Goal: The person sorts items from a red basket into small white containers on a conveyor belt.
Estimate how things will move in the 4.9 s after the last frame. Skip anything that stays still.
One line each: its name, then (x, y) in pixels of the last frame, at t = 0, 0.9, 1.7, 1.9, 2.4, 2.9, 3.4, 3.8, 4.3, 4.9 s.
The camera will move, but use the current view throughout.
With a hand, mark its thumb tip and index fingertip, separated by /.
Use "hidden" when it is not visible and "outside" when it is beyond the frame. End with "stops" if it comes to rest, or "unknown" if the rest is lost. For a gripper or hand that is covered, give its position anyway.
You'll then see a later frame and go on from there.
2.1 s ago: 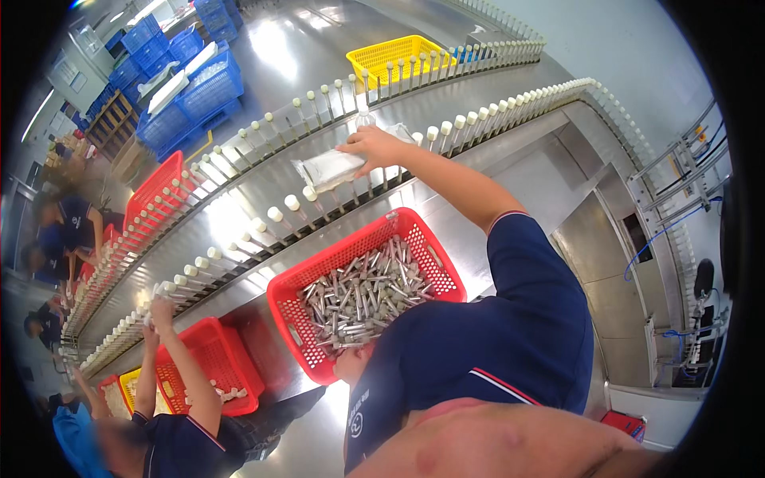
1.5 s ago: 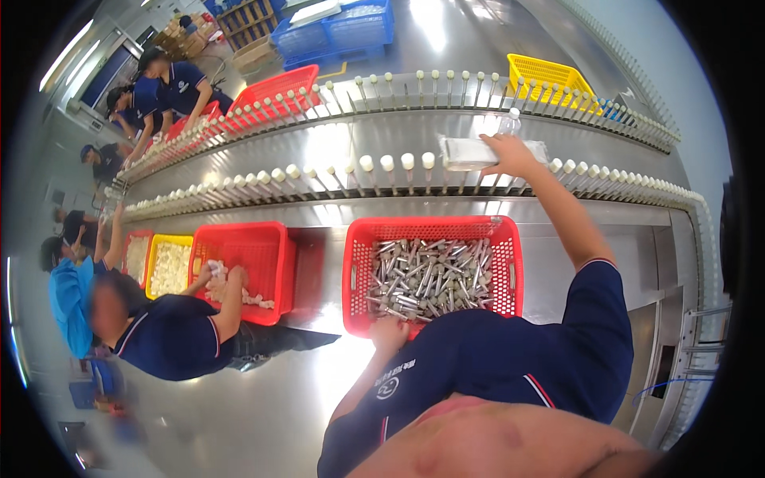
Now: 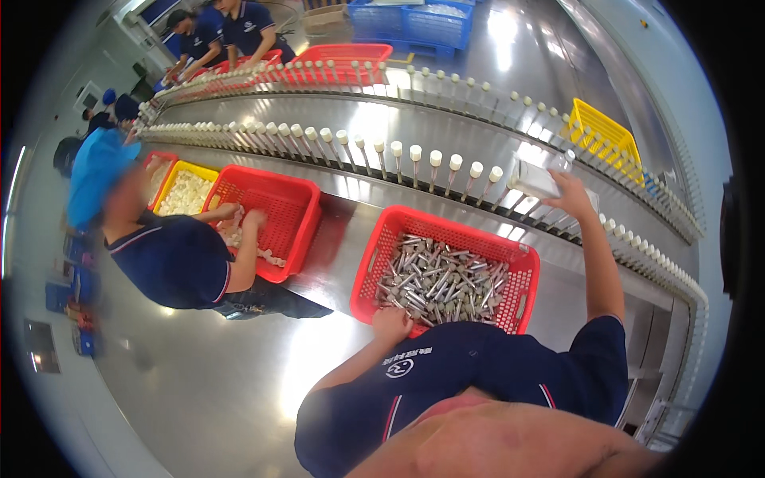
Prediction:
white plastic-wrapped rectangular block: (553, 189) (554, 179) (532, 167) (532, 179) (541, 184) (547, 180) (548, 173) (553, 175) (559, 174) (556, 192)
left hand: (409, 320)/(402, 319) (406, 320)/(399, 319) (369, 273)/(356, 272) (367, 276)/(353, 275) (366, 275)/(354, 273) (364, 273)/(352, 270) stops
right hand: (548, 199)/(553, 166) (548, 198)/(552, 163) (529, 187)/(531, 152) (527, 193)/(530, 160) (535, 199)/(536, 165) (540, 193)/(542, 157) (540, 189)/(544, 153) (544, 193)/(546, 155) (546, 189)/(551, 153) (548, 204)/(549, 166)

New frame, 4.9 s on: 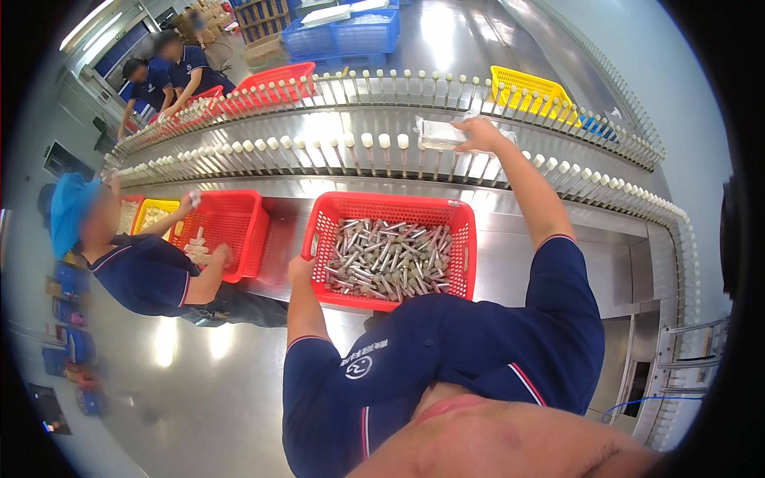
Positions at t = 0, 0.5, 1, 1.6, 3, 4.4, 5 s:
white plastic-wrapped rectangular block: (465, 139) (464, 137) (465, 135) (478, 136) (471, 145) (442, 142) (427, 124)
right hand: (460, 150)/(453, 120) (456, 151)/(450, 121) (459, 152)/(453, 123) (470, 154)/(465, 123) (464, 161)/(460, 127) (433, 159)/(428, 128) (420, 142)/(416, 110)

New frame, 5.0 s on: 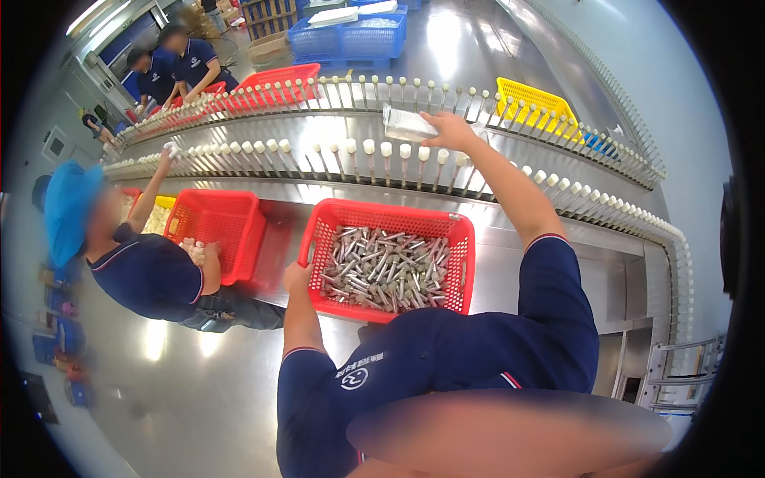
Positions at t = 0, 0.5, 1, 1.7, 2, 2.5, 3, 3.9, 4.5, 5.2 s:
white plastic-wrapped rectangular block: (434, 129) (463, 148) (433, 140) (443, 125) (432, 143) (459, 139) (426, 148) (432, 146) (444, 126) (454, 146)
right hand: (426, 148)/(423, 114) (454, 164)/(449, 131) (423, 154)/(419, 121) (435, 141)/(432, 108) (422, 158)/(419, 127) (451, 153)/(446, 123) (417, 166)/(412, 134) (419, 162)/(416, 130) (435, 142)/(435, 112) (445, 160)/(442, 129)

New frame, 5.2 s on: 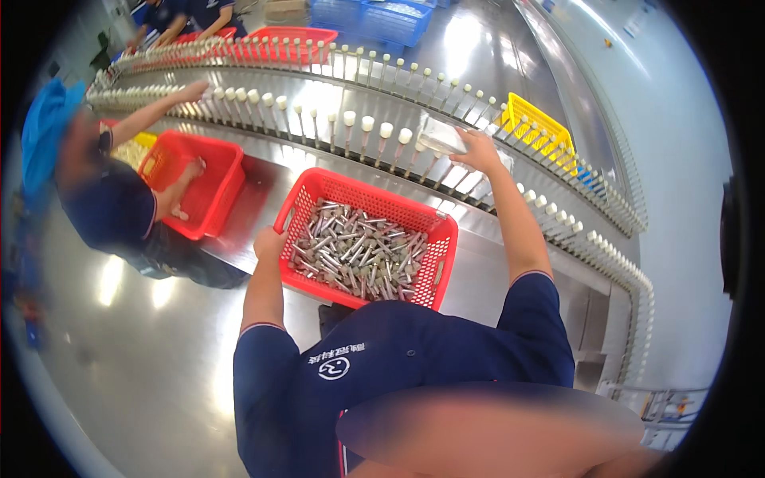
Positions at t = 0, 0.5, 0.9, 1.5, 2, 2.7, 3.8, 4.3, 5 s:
white plastic-wrapped rectangular block: (464, 147) (428, 133) (451, 141) (424, 131) (421, 109) (431, 118) (408, 124) (437, 143) (434, 151)
right hand: (451, 158)/(455, 126) (420, 147)/(423, 116) (438, 154)/(442, 124) (409, 147)/(419, 114) (406, 124)/(423, 107) (414, 131)/(428, 109) (394, 139)/(406, 112) (420, 155)/(432, 126) (415, 161)/(426, 134)

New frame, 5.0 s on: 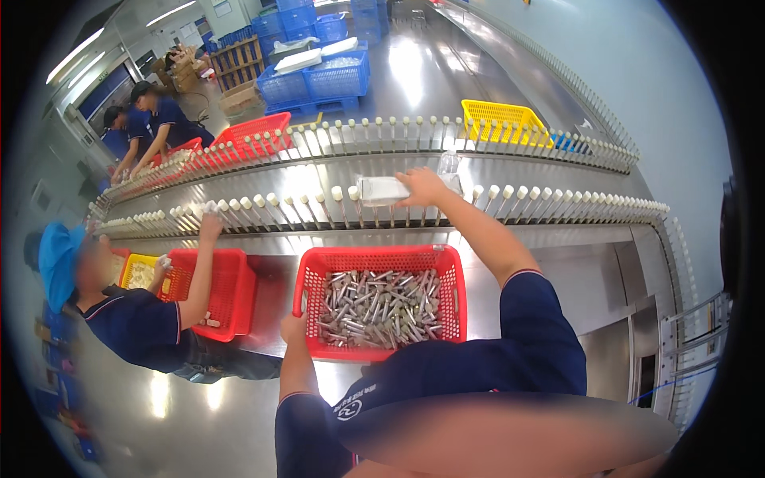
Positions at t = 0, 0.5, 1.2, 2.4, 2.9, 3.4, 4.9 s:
white plastic-wrapped rectangular block: (410, 189) (396, 185) (391, 171) (417, 182) (388, 180) (390, 169) (399, 179)
right hand: (397, 206)/(397, 176) (387, 203)/(386, 173) (384, 193)/(380, 161) (406, 198)/(403, 168) (381, 197)/(377, 167) (383, 187)/(382, 156) (391, 196)/(390, 167)

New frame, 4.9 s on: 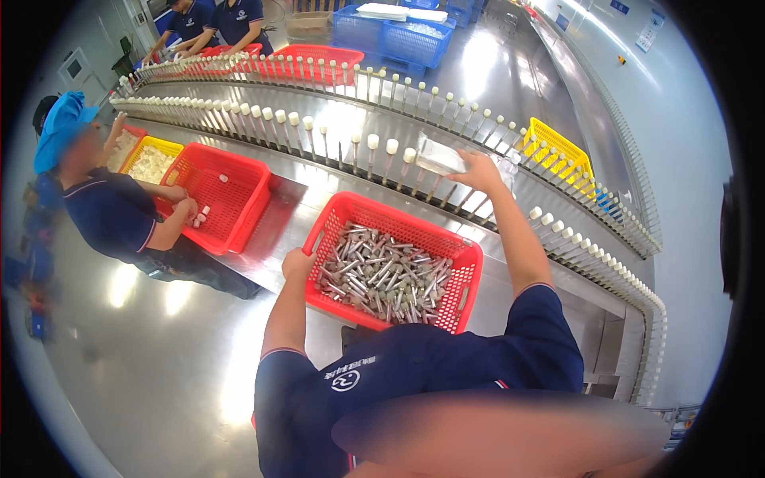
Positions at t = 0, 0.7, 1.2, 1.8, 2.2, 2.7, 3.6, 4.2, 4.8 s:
white plastic-wrapped rectangular block: (463, 166) (450, 162) (459, 145) (493, 180) (459, 146) (485, 179) (485, 182) (461, 158) (503, 171)
right hand: (449, 178)/(457, 150) (439, 174)/(446, 145) (448, 159)/(458, 130) (480, 192)/(489, 161) (448, 162)/(455, 131) (474, 191)/(480, 161) (474, 196)/(481, 165) (452, 171)/(459, 141) (490, 182)/(499, 154)

